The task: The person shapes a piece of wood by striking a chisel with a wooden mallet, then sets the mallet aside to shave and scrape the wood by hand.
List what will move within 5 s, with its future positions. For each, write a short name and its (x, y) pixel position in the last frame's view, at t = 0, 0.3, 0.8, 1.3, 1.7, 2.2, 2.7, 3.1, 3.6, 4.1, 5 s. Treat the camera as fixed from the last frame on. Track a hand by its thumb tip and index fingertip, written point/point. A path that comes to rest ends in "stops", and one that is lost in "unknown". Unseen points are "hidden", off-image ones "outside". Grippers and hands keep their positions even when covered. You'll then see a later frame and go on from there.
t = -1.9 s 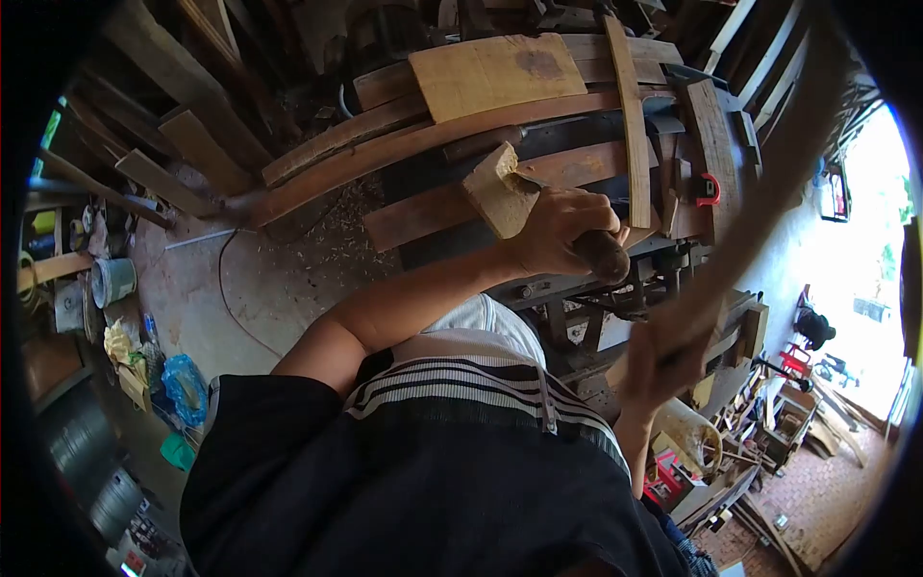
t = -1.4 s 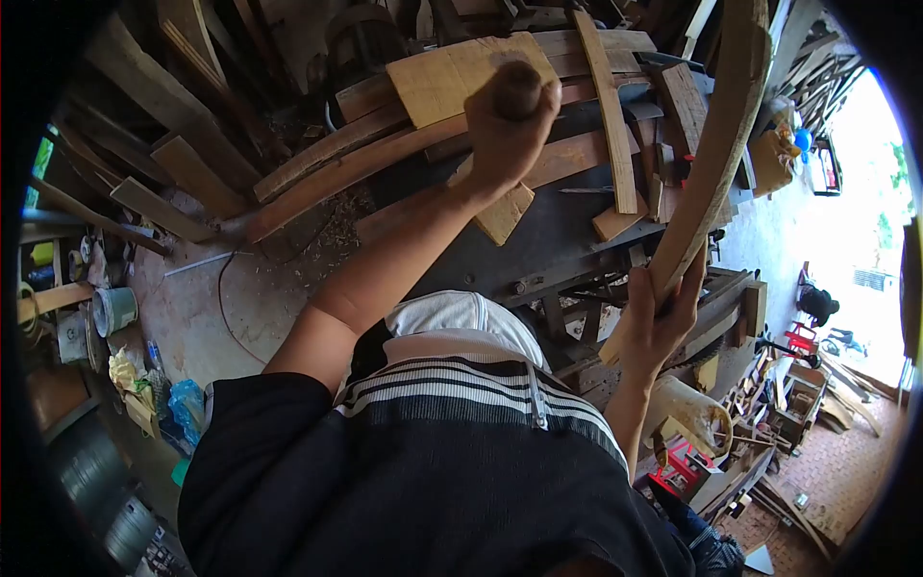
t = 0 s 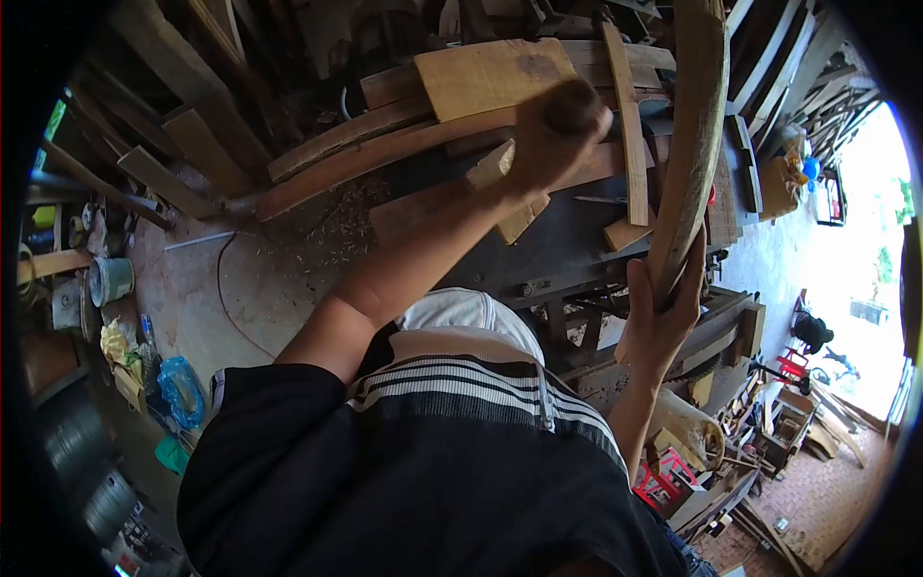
wide chisel with wooden handle: (562, 121) (549, 105) (542, 110) (554, 132) (543, 127) (538, 108) (578, 139) (580, 153) (558, 172) (543, 136) (564, 129)
long curved wooden stick mallet: (692, 144) (678, 157) (664, 162) (592, 86) (598, 65) (678, 174) (671, 198) (699, 208) (668, 112) (665, 206) (637, 201)
notched pale wood block: (512, 196) (512, 196) (512, 196) (512, 196) (512, 196) (512, 196) (512, 196) (512, 196) (512, 196) (540, 209) (558, 211)
left hand: (609, 115)/(593, 120) (591, 93)/(579, 101) (585, 104)/(573, 105) (599, 120)/(582, 119) (587, 121)/(565, 94) (573, 90)/(558, 94) (621, 154)/(605, 145) (617, 167)/(603, 162) (590, 182)/(582, 149) (573, 113)/(557, 112) (602, 114)/(588, 119)
right hand: (634, 262)/(697, 224) (625, 267)/(684, 232) (619, 258)/(683, 218) (622, 216)/(670, 133) (618, 199)/(672, 110) (640, 228)/(693, 182) (636, 255)/(668, 223) (662, 248)/(707, 206) (642, 248)/(713, 172) (634, 256)/(671, 220) (606, 255)/(641, 223)

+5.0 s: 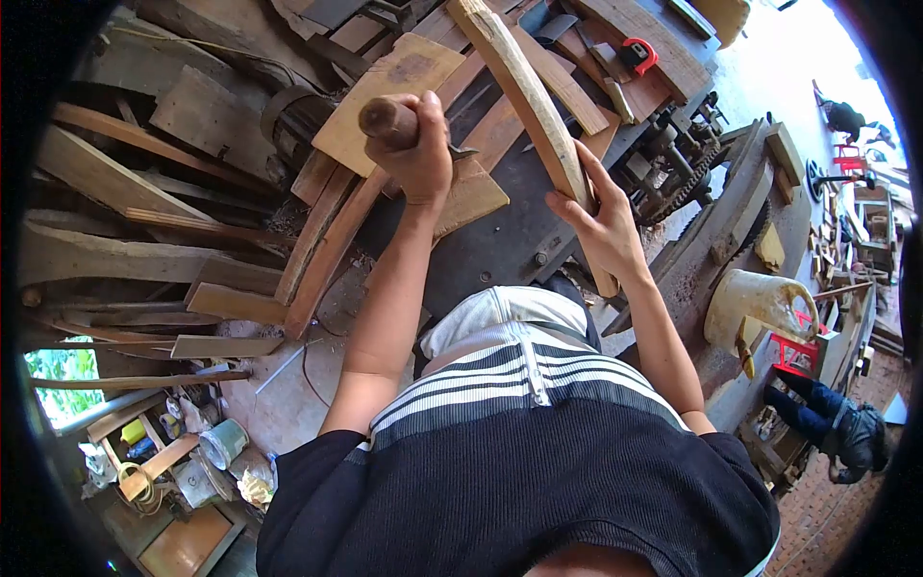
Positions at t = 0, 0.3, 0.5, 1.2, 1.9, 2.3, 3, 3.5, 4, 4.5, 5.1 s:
wide chisel with wooden handle: (411, 133) (416, 124) (445, 121) (442, 120) (461, 116) (498, 128) (490, 131) (441, 107) (490, 136) (380, 125) (397, 146)
long curved wooden stick mallet: (545, 127) (532, 116) (543, 91) (476, 63) (582, 78) (504, 64) (515, 48) (591, 60) (513, 87) (534, 96) (513, 74)
notched pale wood block: (467, 196) (467, 196) (467, 196) (467, 196) (467, 196) (437, 200) (460, 198) stops
left hand: (429, 91)/(425, 105) (435, 86)/(428, 98) (466, 94)/(453, 102) (470, 92)/(459, 94) (495, 98)/(479, 104) (536, 112)/(517, 108) (528, 100)/(510, 102) (474, 81)/(466, 90) (539, 113)/(520, 111) (400, 80)/(393, 97) (420, 107)/(412, 123)
right hand: (548, 200)/(571, 141) (540, 193)/(563, 132) (538, 167)/(565, 84) (525, 162)/(528, 46) (558, 162)/(588, 123) (588, 160)/(610, 110) (584, 170)/(611, 144) (598, 174)/(622, 146) (582, 193)/(614, 151) (571, 198)/(594, 177) (552, 199)/(573, 166)

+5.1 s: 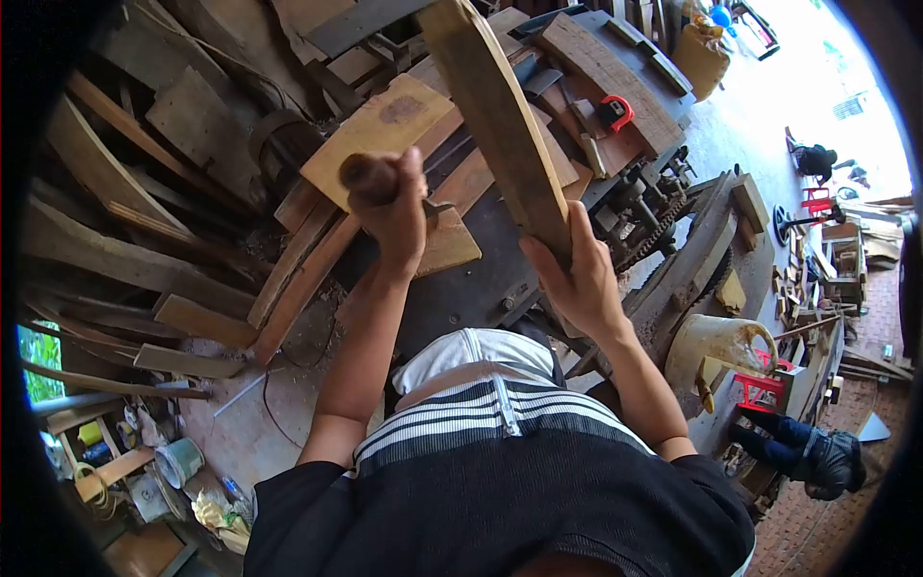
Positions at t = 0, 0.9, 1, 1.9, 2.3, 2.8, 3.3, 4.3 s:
wide chisel with wooden handle: (389, 188) (394, 237) (395, 239) (395, 267) (387, 272) (428, 282) (485, 274) (533, 251)
long curved wooden stick mallet: (508, 137) (495, 173) (492, 173) (491, 182) stops
notched pale wood block: (444, 242) (444, 242) (444, 242) (435, 247) (428, 248) (440, 213) (452, 208) (445, 215)
left hand: (415, 153)/(406, 167) (409, 203)/(401, 215) (410, 205)/(401, 217) (429, 230)/(416, 240) (418, 239)/(404, 251) (468, 244)/(450, 253) (542, 303)/(530, 284) (448, 268)/(435, 213)
right hand: (527, 248)/(547, 219) (508, 233)/(522, 189) (503, 234)/(517, 187) (442, 278)/(434, 215) (449, 272)/(428, 220) (460, 243)/(449, 202) (480, 225)/(460, 240) (513, 251)/(529, 215)

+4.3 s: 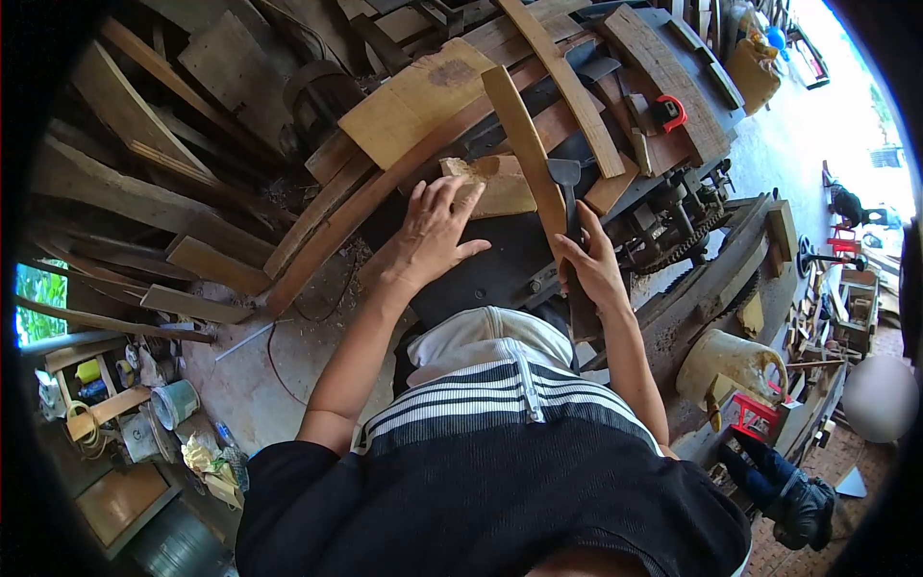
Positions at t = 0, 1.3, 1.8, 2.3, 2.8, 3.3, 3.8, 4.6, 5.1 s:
wide chisel with wooden handle: (574, 238) (634, 202) (646, 227) (614, 258) (554, 233) (543, 238) (546, 240) (534, 232) (534, 242)
notched pale wood block: (490, 188) (449, 194) (422, 196) (417, 184) (417, 184) (473, 234) (449, 226) stops
small brown wood block: (610, 188) (610, 188) (630, 196) (575, 233) (434, 193) (471, 212) (458, 223) (435, 223) (432, 198)
left hand: (484, 242)/(479, 183) (415, 196)/(472, 179) (386, 208)/(440, 179) (516, 235)/(566, 186) (437, 219)/(427, 169) (469, 233)/(457, 181) (436, 202)/(465, 205) (422, 208)/(436, 207) (423, 193)/(434, 180)
right hand: (555, 236)/(574, 201) (591, 196)/(648, 184) (623, 212)/(642, 202) (614, 222)/(595, 230) (541, 233)/(529, 215) (533, 250)/(534, 227) (538, 244)/(532, 232) (517, 231)/(514, 228) (523, 239)/(524, 206)

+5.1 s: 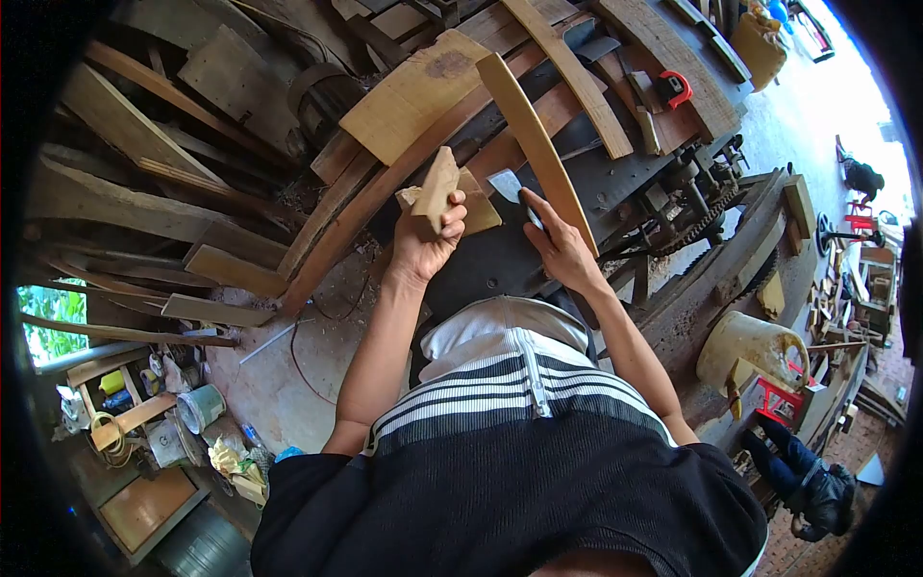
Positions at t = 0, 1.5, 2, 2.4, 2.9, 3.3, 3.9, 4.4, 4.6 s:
wide chisel with wooden handle: (541, 228) (560, 235) (541, 229) (522, 227) (518, 212) (576, 215) (618, 205) (636, 176) (631, 160)
small brown wood block: (436, 190) (454, 221) (466, 193) (472, 192) (468, 192) (468, 196) (452, 193) (477, 143) (512, 119)
thin flat wooden slat: (573, 68) (573, 68) (573, 68) (573, 68) (573, 68) (573, 68) (573, 68) (574, 58) (578, 48)
left hand: (425, 185)/(436, 172) (447, 210)/(441, 209) (459, 164)/(442, 134) (460, 159)/(453, 138) (455, 155)/(453, 141) (480, 161)/(459, 141) (471, 150)/(452, 145) (475, 121)/(471, 123) (523, 101)/(514, 103)
right hand: (529, 226)/(528, 192) (559, 203)/(533, 197) (533, 224)/(521, 195) (515, 230)/(505, 200) (511, 216)/(503, 187) (560, 208)/(565, 194) (604, 206)/(612, 186) (616, 155)/(636, 139) (624, 145)/(623, 150)

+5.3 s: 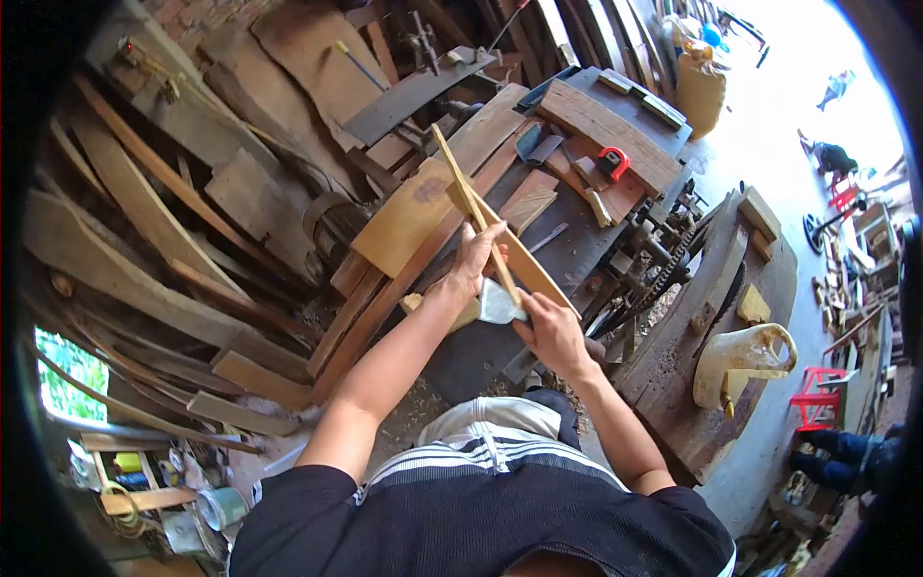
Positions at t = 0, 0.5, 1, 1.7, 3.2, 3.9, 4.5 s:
wide chisel with wooden handle: (534, 323) (498, 347) (562, 350) (666, 354) (774, 407) (538, 350) (510, 322)
thin flat wooden slat: (477, 216) (439, 266) (477, 256) (524, 221) (533, 207) stops
yellow wedge-shaped wood block: (753, 304) (753, 304) (753, 304) (753, 304) hidden (506, 293) (445, 298)
left hand: (502, 220)/(488, 219) (433, 275)/(446, 269) (468, 258)/(479, 258) (538, 235)/(530, 210) (482, 307)/(489, 271) (483, 363)/(481, 306) (433, 316)/(407, 290)
right hand: (514, 320)/(518, 293) (475, 349)/(473, 327) (544, 340)/(549, 338) (668, 337)/(651, 335) (776, 370)/(775, 372) (505, 314)/(517, 302) (486, 310)/(494, 292)

